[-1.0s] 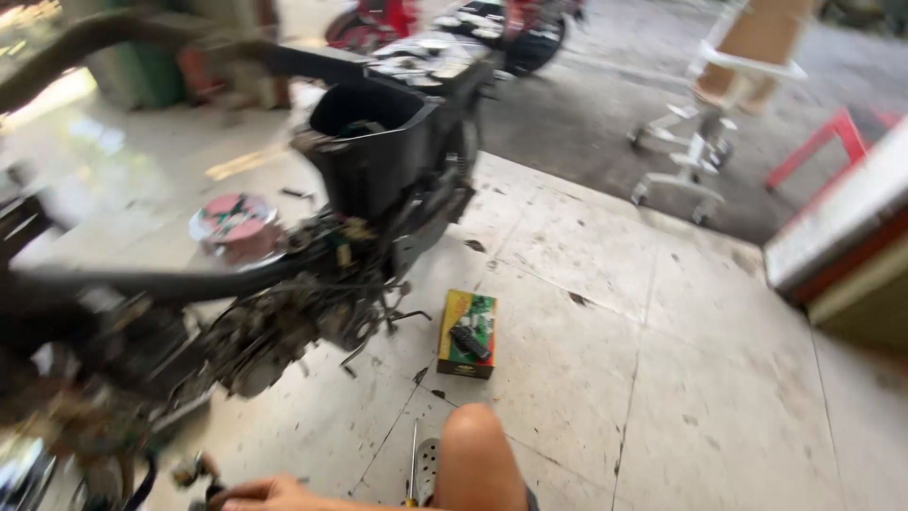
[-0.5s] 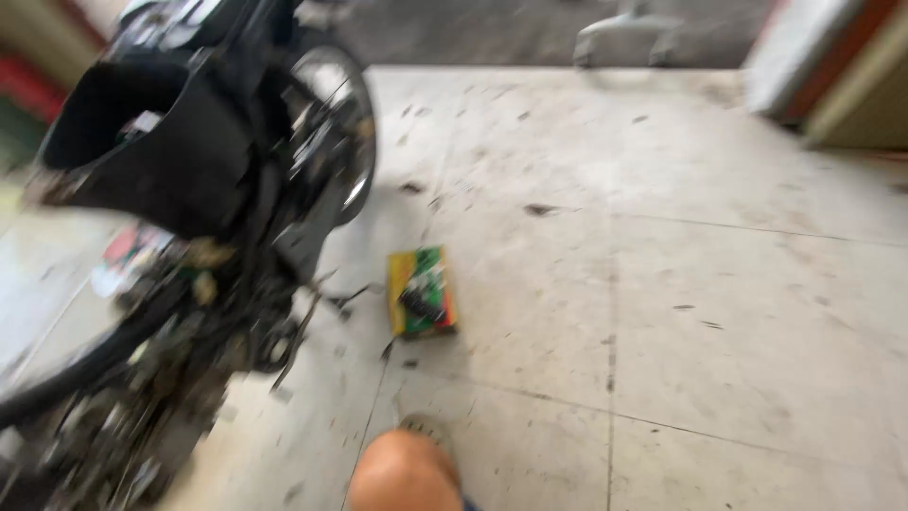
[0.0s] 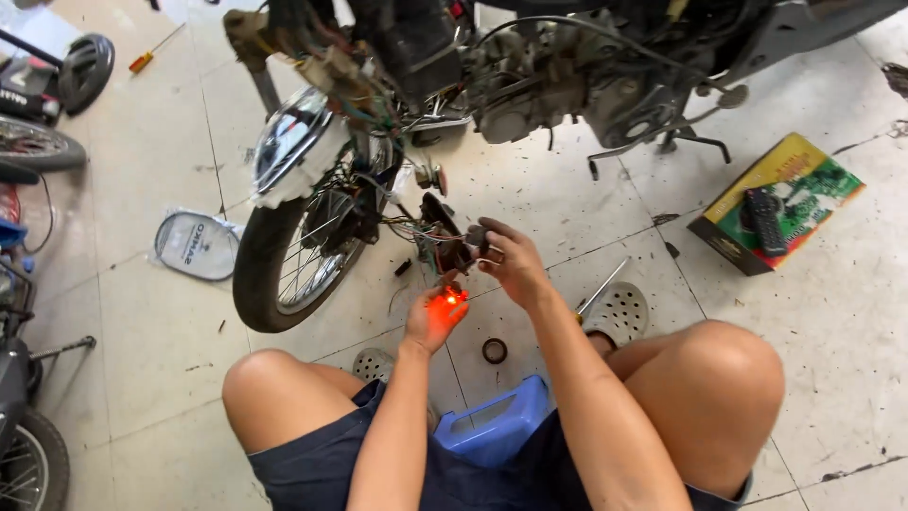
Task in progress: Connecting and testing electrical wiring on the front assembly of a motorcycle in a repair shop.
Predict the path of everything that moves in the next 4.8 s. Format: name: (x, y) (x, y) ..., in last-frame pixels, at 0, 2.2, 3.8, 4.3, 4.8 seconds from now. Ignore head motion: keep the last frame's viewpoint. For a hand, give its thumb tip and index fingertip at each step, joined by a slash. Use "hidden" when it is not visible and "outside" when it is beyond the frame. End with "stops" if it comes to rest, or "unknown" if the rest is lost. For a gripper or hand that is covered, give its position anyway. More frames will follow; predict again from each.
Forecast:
black handlebar switch housing with wires and indicator bulb: (445, 244) hidden (425, 244) hidden hidden
left hand: (441, 285)/(455, 273) (657, 181)/(665, 187) (452, 273)/(448, 270) unknown

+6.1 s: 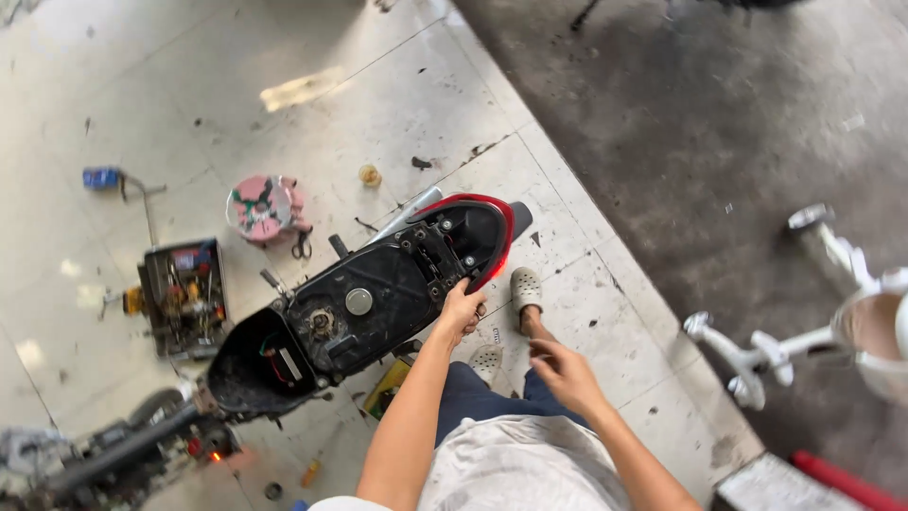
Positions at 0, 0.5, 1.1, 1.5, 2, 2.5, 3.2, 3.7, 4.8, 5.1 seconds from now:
left hand: (481, 295)/(475, 281) (473, 257)/(482, 277) (465, 267)/(481, 289) (467, 265)/(489, 274) (471, 269)/(486, 286) (467, 263)/(490, 281) (460, 277)/(479, 275) (465, 275)/(464, 274) (477, 294)/(454, 277) (455, 334)/(453, 327)
right hand: (532, 361)/(529, 343) (500, 289)/(494, 284) (491, 300)/(491, 289) (492, 302)/(480, 279) (497, 305)/(483, 282) (498, 289)/(502, 283) (494, 291)/(468, 269) (489, 285)/(473, 272) (486, 287)/(468, 266) (500, 273)/(484, 259)

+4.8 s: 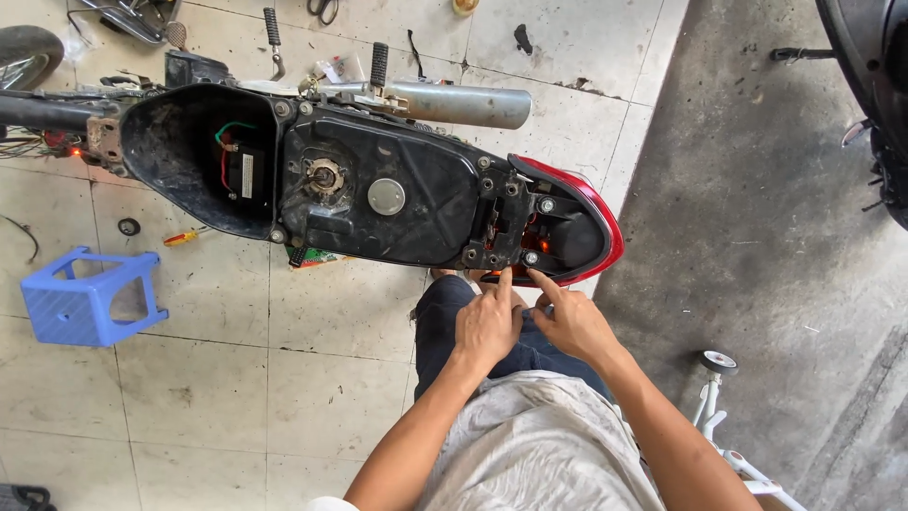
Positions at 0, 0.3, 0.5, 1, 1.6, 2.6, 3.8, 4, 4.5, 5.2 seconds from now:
black handlebar switch housing with wires and indicator bulb: (79, 143) (79, 143) (79, 143) (79, 143) (79, 143) (79, 143) hidden hidden (60, 161) (12, 160)
left hand: (518, 310)/(507, 268) (459, 315)/(460, 304) (410, 327)/(408, 317) (336, 413)/(332, 398) outside outside outside outside (63, 171)/(70, 165) (22, 198)/(20, 183)
right hand: (536, 317)/(532, 274) (562, 318)/(556, 285) (552, 322)/(546, 290) (453, 353)/(435, 332) (222, 425)/(219, 400) outside outside outside (47, 169)/(77, 164) (33, 188)/(71, 180)

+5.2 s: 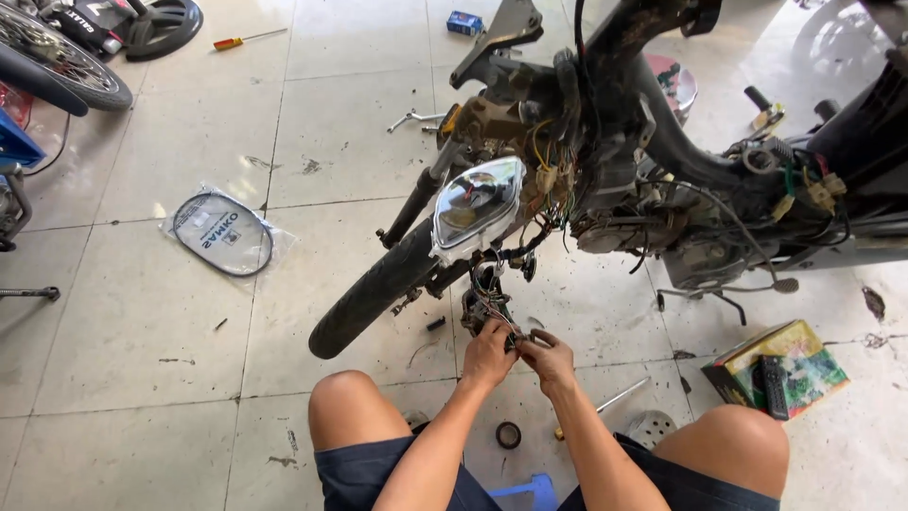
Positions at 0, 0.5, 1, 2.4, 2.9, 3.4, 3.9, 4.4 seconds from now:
left hand: (517, 349)/(513, 328) (515, 323)/(516, 332) (514, 325)/(511, 336) (510, 338)/(498, 339) (510, 354)/(498, 340) (540, 297)/(545, 283) (449, 199)/(442, 208) (433, 204)/(428, 239)
right hand: (512, 341)/(531, 332) (519, 339)/(521, 313) (521, 338)/(514, 320) (549, 305)/(546, 282) (585, 270)/(580, 251) (591, 273)/(588, 250) (566, 274)/(568, 245) (540, 256)/(547, 237)

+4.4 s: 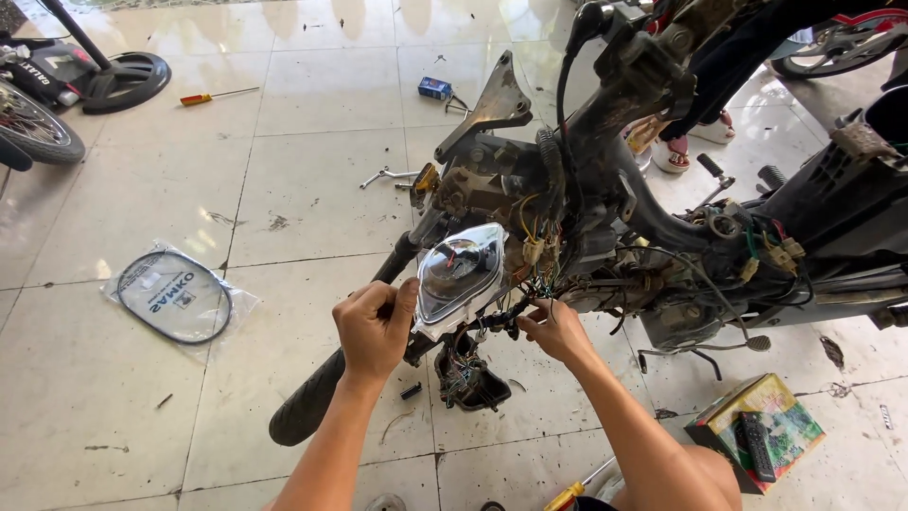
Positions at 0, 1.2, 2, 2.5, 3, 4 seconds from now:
white wire connector plug: hidden (522, 366) (511, 363) hidden hidden (547, 352)
left hand: (412, 280)/(407, 316) (530, 402)/(503, 364) (530, 382)/(508, 380) (526, 380)/(508, 390) (529, 386)/(509, 395) (545, 394)/(525, 376)
right hand: (522, 323)/(527, 302) (522, 350)/(519, 368) (510, 354)/(507, 364) (511, 355)/(506, 363) (509, 355)/(507, 364) (546, 333)/(535, 353)

